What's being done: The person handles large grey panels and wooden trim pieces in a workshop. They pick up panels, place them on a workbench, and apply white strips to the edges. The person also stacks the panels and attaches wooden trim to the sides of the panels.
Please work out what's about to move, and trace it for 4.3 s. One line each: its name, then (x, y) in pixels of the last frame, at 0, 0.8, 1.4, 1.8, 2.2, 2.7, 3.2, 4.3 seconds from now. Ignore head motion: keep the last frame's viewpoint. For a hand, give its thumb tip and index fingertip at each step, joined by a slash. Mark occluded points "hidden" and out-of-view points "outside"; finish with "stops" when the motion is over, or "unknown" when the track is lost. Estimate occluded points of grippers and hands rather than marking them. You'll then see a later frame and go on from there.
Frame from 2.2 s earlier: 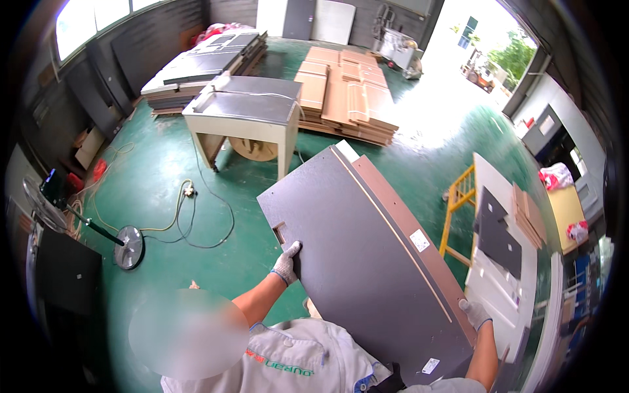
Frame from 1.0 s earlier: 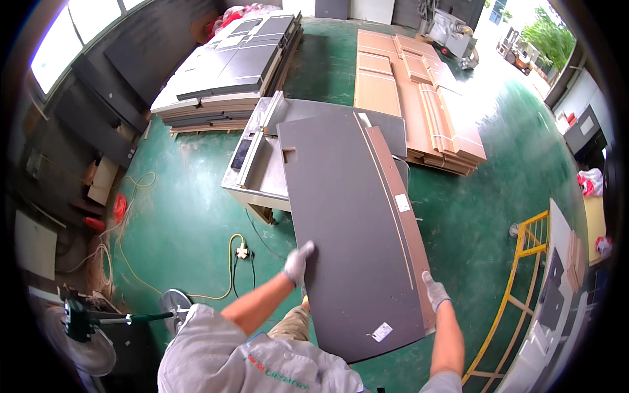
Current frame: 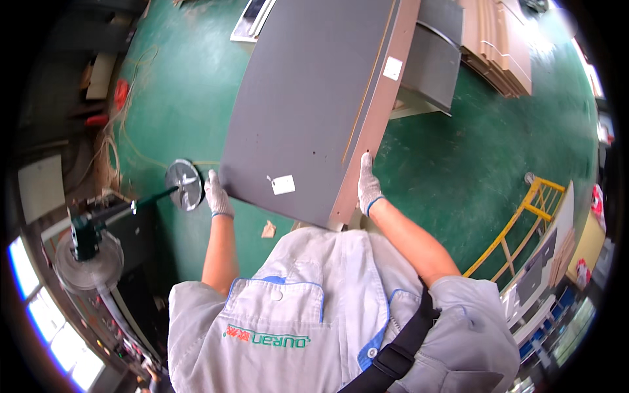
bundle of grey panels with brown trim boards: (316, 93) (321, 95) (328, 61) (322, 55) (322, 52) (324, 59) (311, 67) (327, 46)
white plastic strap: (439, 34) (439, 34) (439, 34) (439, 34) (439, 34) (439, 34) (439, 34) (433, 46)
left hand: (212, 168)/(223, 168) (295, 202)/(302, 196) (291, 220)/(297, 212) (289, 223)/(298, 215) (286, 224)/(298, 215) (285, 220)/(298, 215) (272, 223)/(288, 218) (285, 182)/(300, 179)
right hand: (367, 160)/(356, 162) (359, 201)/(362, 198) (399, 4)/outside outside outside (386, 70)/(383, 84) (369, 90)/(373, 107) (454, 44)/(450, 54)

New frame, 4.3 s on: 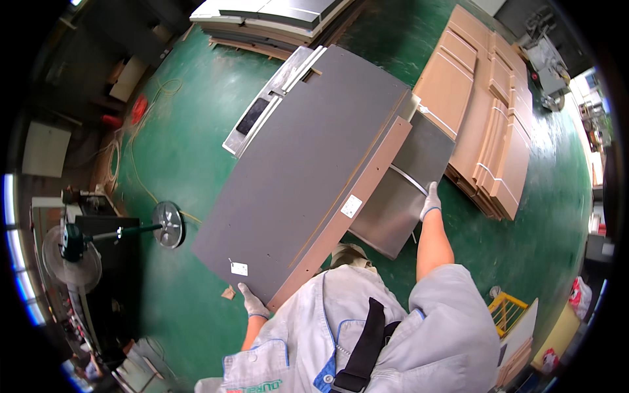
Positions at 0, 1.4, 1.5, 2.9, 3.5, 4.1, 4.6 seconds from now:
bundle of grey panels with brown trim boards: (307, 169) (288, 192) (283, 195) (287, 201) (287, 198) (289, 199) (291, 192)
white plastic strap: (409, 179) (410, 157) (407, 153) (346, 77) (405, 37) stops
left hand: (239, 285)/(254, 281) (244, 289)/(250, 290) (244, 288)/(250, 289) (247, 285)/(254, 287) (240, 279)/(254, 277) (197, 232)/(206, 236) (204, 238)/(211, 250)

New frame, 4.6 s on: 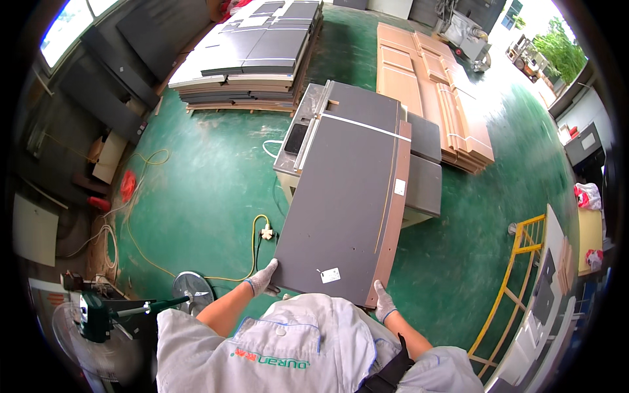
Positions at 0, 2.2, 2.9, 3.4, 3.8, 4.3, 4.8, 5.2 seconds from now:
bundle of grey panels with brown trim boards: (346, 187) (370, 86) (366, 86) (366, 85) (365, 83) (366, 89) (361, 85) (374, 97)
white plastic strap: hidden (338, 112) (304, 106) (321, 104) (318, 113) (336, 130) (361, 120) (375, 121)
left hand: (276, 260)/(281, 276) (330, 133)/(338, 123) (228, 103)/(230, 105) (297, 118)/(296, 118) (291, 119)/(290, 123) (196, 167)/(195, 167) (222, 129)/(219, 133) (275, 78)/(273, 81)
right hand: (376, 282)/(375, 282) (336, 130)/(340, 124) (341, 128)/(347, 122) (339, 129)/(345, 122) (335, 129)/(346, 120) (334, 142)/(351, 121) (339, 131)/(357, 117) (348, 141)/(367, 140)

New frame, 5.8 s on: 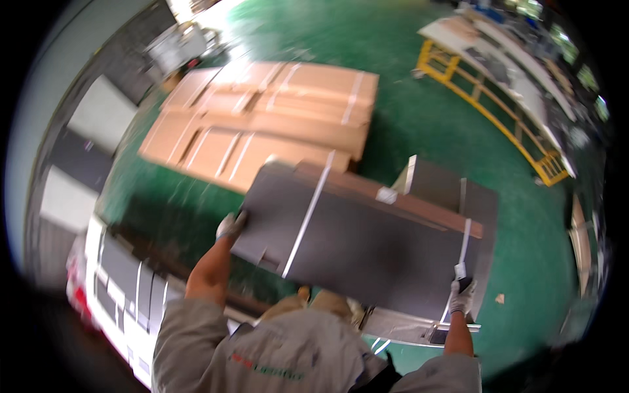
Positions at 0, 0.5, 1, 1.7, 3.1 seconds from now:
bundle of grey panels with brown trim boards: (359, 239) (373, 248) (312, 221) (159, 218) (129, 268)
left hand: (244, 217)/(236, 218) (261, 199)/(269, 209) (213, 235)/(222, 236) (145, 301)/(154, 301) (160, 306)/(172, 299)
right hand: (455, 281)/(478, 278) (487, 269)/(481, 280) (452, 172)/(450, 178) (183, 110)/(190, 115) (105, 251)/(110, 244)

